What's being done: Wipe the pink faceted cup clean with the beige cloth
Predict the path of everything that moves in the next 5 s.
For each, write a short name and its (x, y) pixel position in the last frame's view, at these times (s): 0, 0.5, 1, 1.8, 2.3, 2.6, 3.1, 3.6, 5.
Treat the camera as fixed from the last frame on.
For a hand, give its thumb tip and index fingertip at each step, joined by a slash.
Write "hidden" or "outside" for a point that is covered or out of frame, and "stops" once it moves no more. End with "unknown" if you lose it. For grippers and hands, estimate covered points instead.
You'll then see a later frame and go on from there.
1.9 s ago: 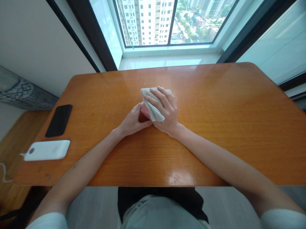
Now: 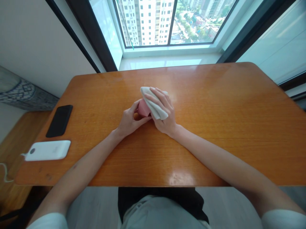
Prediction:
beige cloth: (154, 102) (152, 105) (149, 108) (150, 108) (148, 109) (159, 99) (154, 103) (163, 97) (154, 103)
left hand: (151, 117)/(145, 103) (151, 118)/(145, 105) (151, 117)/(144, 109) (150, 117)/(144, 108) (149, 117)/(144, 110) (152, 117)/(145, 103) (151, 117)/(144, 105) (153, 117)/(146, 100) (152, 118)/(146, 104)
right hand: (151, 109)/(144, 95) (148, 114)/(141, 100) (144, 120)/(136, 106) (144, 119)/(137, 106) (143, 122)/(135, 109) (155, 107)/(148, 93) (151, 111)/(144, 98) (161, 94)/(154, 93) (151, 108)/(143, 96)

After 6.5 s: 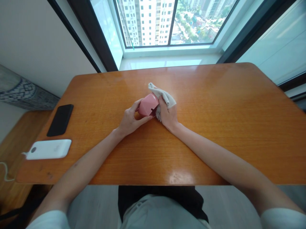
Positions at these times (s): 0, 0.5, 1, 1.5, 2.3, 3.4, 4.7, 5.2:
pink faceted cup: (149, 105) (146, 107) (143, 110) (144, 110) (147, 110) (145, 109) (149, 106) (146, 108)
beige cloth: (163, 97) (156, 101) (153, 105) (150, 107) (155, 102) (153, 103) (161, 98) (156, 101)
left hand: (153, 118)/(146, 101) (152, 118)/(146, 102) (151, 117)/(145, 104) (150, 117)/(144, 106) (154, 120)/(150, 109) (152, 117)/(146, 102) stops
right hand: (158, 101)/(151, 87) (154, 107)/(147, 93) (149, 113)/(142, 98) (144, 117)/(137, 105) (152, 109)/(146, 96) (151, 109)/(144, 97) (156, 103)/(149, 91) (153, 107)/(145, 95)

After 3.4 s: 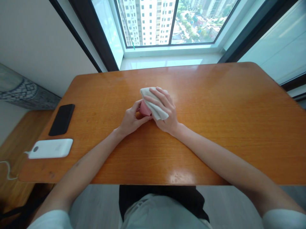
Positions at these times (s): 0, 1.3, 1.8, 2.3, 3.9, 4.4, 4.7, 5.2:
pink faceted cup: (145, 109) (149, 105) (147, 107) (150, 104) (144, 110) stops
beige cloth: (154, 103) (161, 97) (157, 101) (165, 96) (152, 103) stops
right hand: (152, 109)/(145, 96) (157, 103)/(150, 90) (153, 107)/(146, 94) (162, 93)/(153, 90) (147, 113)/(141, 99) (148, 111)/(142, 98) (148, 112)/(142, 98) (149, 110)/(143, 96)

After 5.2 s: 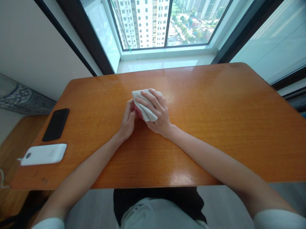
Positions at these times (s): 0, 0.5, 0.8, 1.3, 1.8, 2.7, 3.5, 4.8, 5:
pink faceted cup: (139, 112) (140, 109) (143, 106) (144, 106) (144, 106) (142, 108) hidden (143, 106) (136, 112)
beige cloth: (146, 104) (149, 101) (157, 99) (157, 98) (157, 99) (154, 100) (142, 109) (157, 99) (145, 106)
left hand: (137, 110)/(137, 99) (146, 120)/(139, 103) (147, 120)/(139, 101) (147, 120)/(139, 101) (147, 121)/(139, 102) (147, 122)/(139, 103) (145, 120)/(138, 107) (146, 119)/(138, 103) (145, 119)/(139, 105)
right hand: (142, 113)/(135, 99) (147, 106)/(140, 97) (153, 98)/(146, 93) (155, 96)/(146, 90) (154, 99)/(145, 89) (151, 102)/(143, 91) (138, 121)/(130, 108) (155, 96)/(147, 93) (141, 114)/(134, 102)

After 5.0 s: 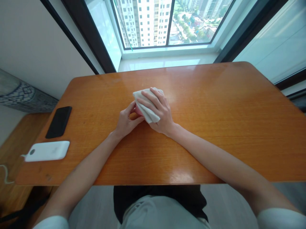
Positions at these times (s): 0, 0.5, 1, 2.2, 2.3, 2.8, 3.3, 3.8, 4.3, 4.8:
pink faceted cup: (139, 111) (137, 112) hidden (142, 108) (143, 108) (145, 106) (146, 105) (148, 107) (142, 109) (140, 112)
beige cloth: (148, 104) (146, 105) (145, 107) (150, 102) (152, 102) (158, 97) (160, 96) (161, 97) (148, 103) (143, 109)
left hand: (148, 117)/(141, 103) (148, 117)/(143, 106) (148, 118)/(143, 108) (148, 119)/(141, 101) (148, 118)/(141, 100) (149, 118)/(141, 101) (147, 116)/(141, 103) (149, 120)/(143, 104) (148, 118)/(143, 103) (147, 121)/(138, 114)
right hand: (144, 112)/(137, 100) (143, 115)/(136, 101) (143, 115)/(136, 104) (149, 108)/(140, 95) (150, 106)/(142, 94) (157, 95)/(149, 93) (161, 91)/(155, 95) (160, 96)/(152, 93) (143, 111)/(140, 97) (140, 118)/(131, 106)

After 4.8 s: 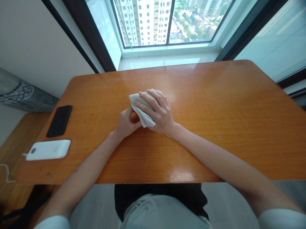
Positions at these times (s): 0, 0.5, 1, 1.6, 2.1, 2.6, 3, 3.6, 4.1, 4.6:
pink faceted cup: (141, 110) (139, 113) (142, 109) (145, 106) (146, 105) (145, 106) (143, 106) (142, 107) (145, 104) (144, 104)
beige cloth: (144, 107) (146, 106) (152, 101) (159, 97) (162, 96) (143, 108) (144, 106) (152, 99) (160, 97) (144, 108)
left hand: (148, 119)/(139, 113) (147, 118)/(140, 111) (148, 117)/(142, 102) (148, 116)/(141, 101) (147, 115)/(140, 101) (144, 116)/(137, 112) (147, 116)/(139, 110) (146, 114)/(139, 100) (146, 113)/(139, 100) (146, 114)/(138, 109)
right hand: (141, 116)/(132, 105) (141, 116)/(134, 102) (150, 107)/(141, 94) (157, 94)/(150, 95) (162, 92)/(155, 93) (139, 121)/(130, 108) (140, 117)/(131, 104) (151, 103)/(143, 90) (158, 91)/(155, 96) (141, 120)/(133, 106)

